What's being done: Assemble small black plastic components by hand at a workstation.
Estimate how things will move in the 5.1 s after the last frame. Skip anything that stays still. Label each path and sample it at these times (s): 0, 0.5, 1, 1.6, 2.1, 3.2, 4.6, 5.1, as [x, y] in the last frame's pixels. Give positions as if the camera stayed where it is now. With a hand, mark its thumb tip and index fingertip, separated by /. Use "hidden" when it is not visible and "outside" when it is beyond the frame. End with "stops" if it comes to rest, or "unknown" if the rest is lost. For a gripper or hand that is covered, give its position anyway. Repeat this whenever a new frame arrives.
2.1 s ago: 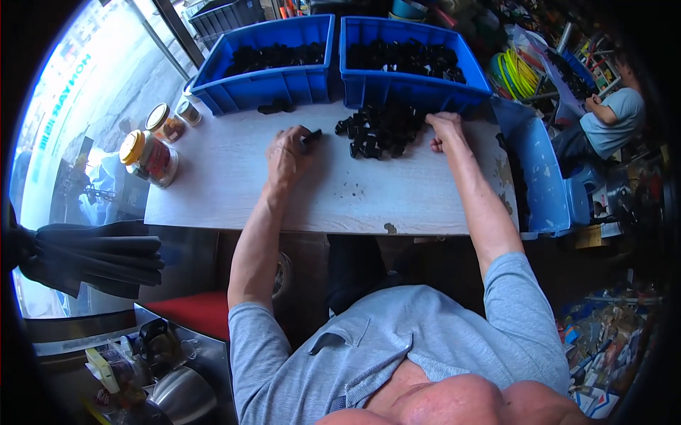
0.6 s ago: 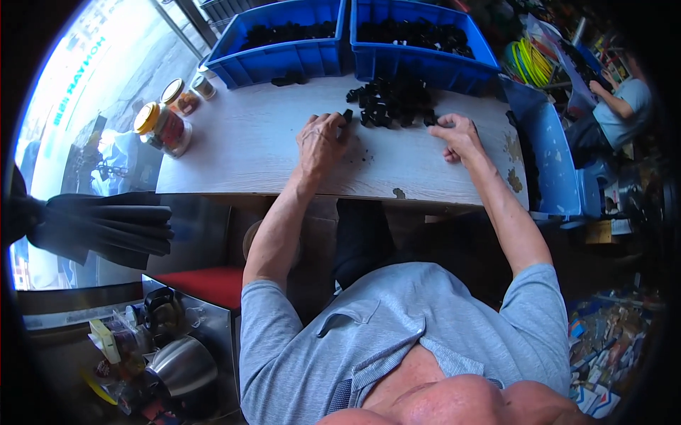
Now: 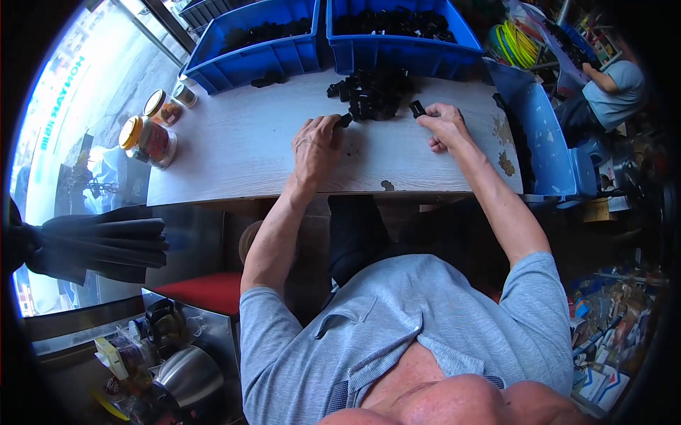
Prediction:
small black plastic insert: [345, 120] [404, 135] [411, 139] [408, 129] [477, 103] [494, 101] stops
small black plastic housing: [417, 108] [413, 134] [416, 138] [415, 131] [481, 109] [497, 104] stops
small black plastic insert: [261, 82] [261, 82] [261, 82] [264, 82] [276, 101] [316, 118] [416, 135] [454, 103]
small black plastic housing: hidden hidden hidden hidden hidden [413, 117] [421, 136] [458, 107]
left hand: [339, 128]/[342, 116] [395, 135]/[405, 126] [395, 149]/[408, 132] [270, 88]/[265, 79] [277, 115]/[278, 106] [313, 127]/[315, 115] [402, 149]/[415, 130] [286, 81]/[282, 78]
right hand: [419, 118]/[424, 113] [413, 144]/[409, 135] [415, 147]/[410, 135] [413, 137]/[420, 130] [475, 102]/[479, 104] [419, 114]/[421, 114] [417, 144]/[413, 134] [453, 112]/[457, 111]

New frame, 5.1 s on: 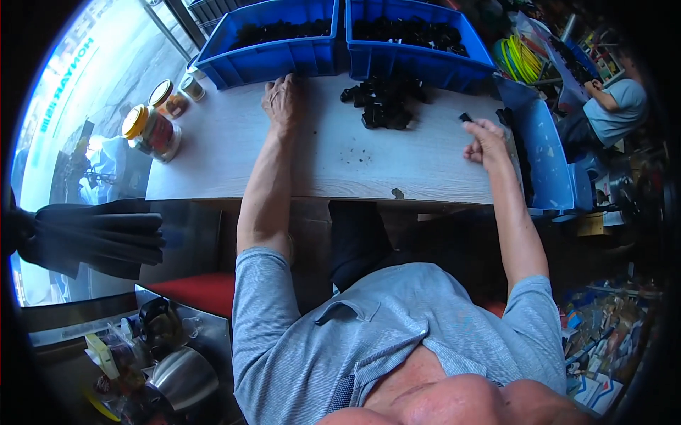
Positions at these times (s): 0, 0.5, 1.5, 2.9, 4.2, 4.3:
small black plastic insert: [464, 117] [493, 114] [493, 114] [493, 114] hidden hidden
small black plastic housing: [468, 121] [499, 119] [499, 119] [499, 119] hidden hidden
small black plastic insert: [292, 79] [299, 87] [331, 127] [418, 150] hidden hidden
small black plastic housing: hidden hidden [428, 114] [421, 152] hidden hidden
left hand: [299, 82]/[295, 79] [298, 93]/[297, 87] [336, 141]/[338, 130] [401, 157]/[422, 142] [396, 157]/[400, 146] [395, 157]/[399, 146]
right hand: [463, 126]/[466, 124] [444, 106]/[449, 106] [431, 118]/[438, 115] [421, 158]/[416, 146] [504, 123]/[504, 123] [501, 125]/[501, 126]

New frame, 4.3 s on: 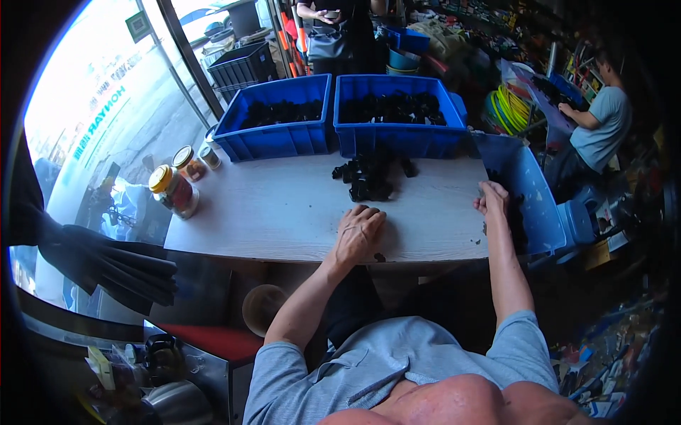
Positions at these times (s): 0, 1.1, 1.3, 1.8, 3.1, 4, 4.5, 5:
pile of black plastic parts: [370, 176] [384, 170] [392, 174] [397, 171] [388, 174] stops
left hand: [380, 225]/[384, 215] [384, 183]/[363, 158] [393, 181]/[373, 158] [390, 176]/[373, 159] [351, 202]/[353, 194] [331, 218]/[329, 211] stops
right hand: [481, 182]/[482, 182] [457, 190]/[459, 191] [456, 191]/[459, 190] [460, 190]/[463, 191] [468, 175]/[470, 177] [462, 172]/[463, 174] stops

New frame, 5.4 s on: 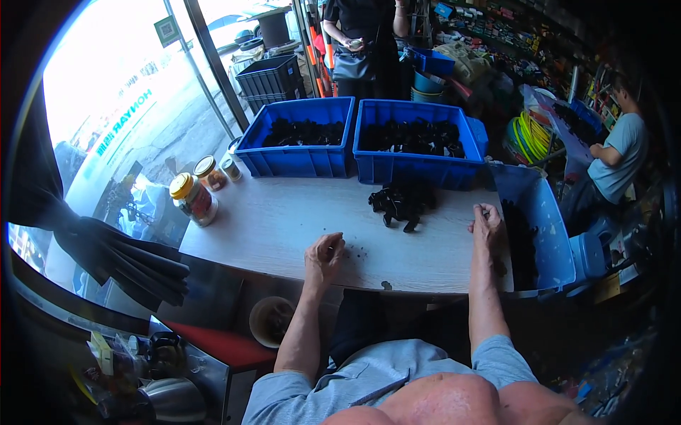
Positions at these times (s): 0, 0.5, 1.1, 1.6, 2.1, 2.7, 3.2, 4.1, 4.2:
left hand: [341, 241]/[340, 235] [341, 241]/[340, 234] [315, 221]/[328, 225] [309, 219]/[331, 226] [326, 221]/[336, 226] [330, 219]/[339, 223] [280, 143]/[296, 153] [333, 214]/[342, 218] [340, 219]/[347, 221]

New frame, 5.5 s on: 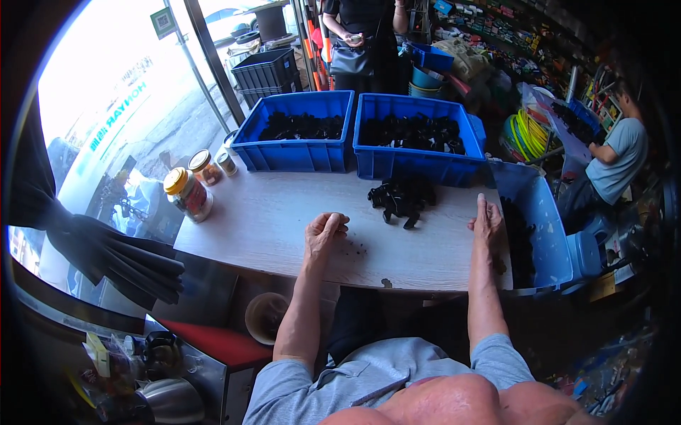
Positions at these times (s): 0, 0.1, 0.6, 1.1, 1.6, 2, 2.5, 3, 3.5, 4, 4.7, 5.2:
left hand: [336, 213]/[343, 217] [336, 214]/[343, 217] [336, 215]/[343, 218] [318, 198]/[339, 210] [307, 163]/[312, 159] [308, 173]/[310, 169] [342, 227]/[348, 229] [347, 231]/[352, 231] [352, 235]/[353, 233] stops

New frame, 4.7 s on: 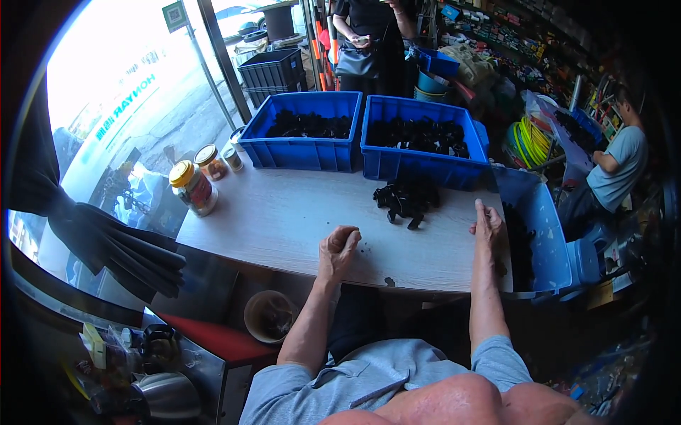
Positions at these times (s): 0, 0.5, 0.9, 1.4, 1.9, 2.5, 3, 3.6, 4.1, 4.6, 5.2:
handful of black plastic parts: hidden hidden hidden hidden hidden hidden [296, 133] [299, 133] [301, 97] [307, 174] [310, 175]
left hand: [355, 234]/[357, 232] [360, 231]/[360, 232] [359, 237]/[361, 235] [291, 134]/[275, 122] [312, 128]/[291, 113] [305, 138]/[301, 120] [302, 133]/[302, 121] [304, 131]/[307, 122] [310, 100]/[308, 93] [312, 170]/[312, 159] [302, 150]/[298, 136]
right hand: [478, 201]/[477, 210] [487, 204]/[485, 210] [396, 213]/[392, 217] [340, 208]/[342, 212] [346, 204]/[346, 208] stops

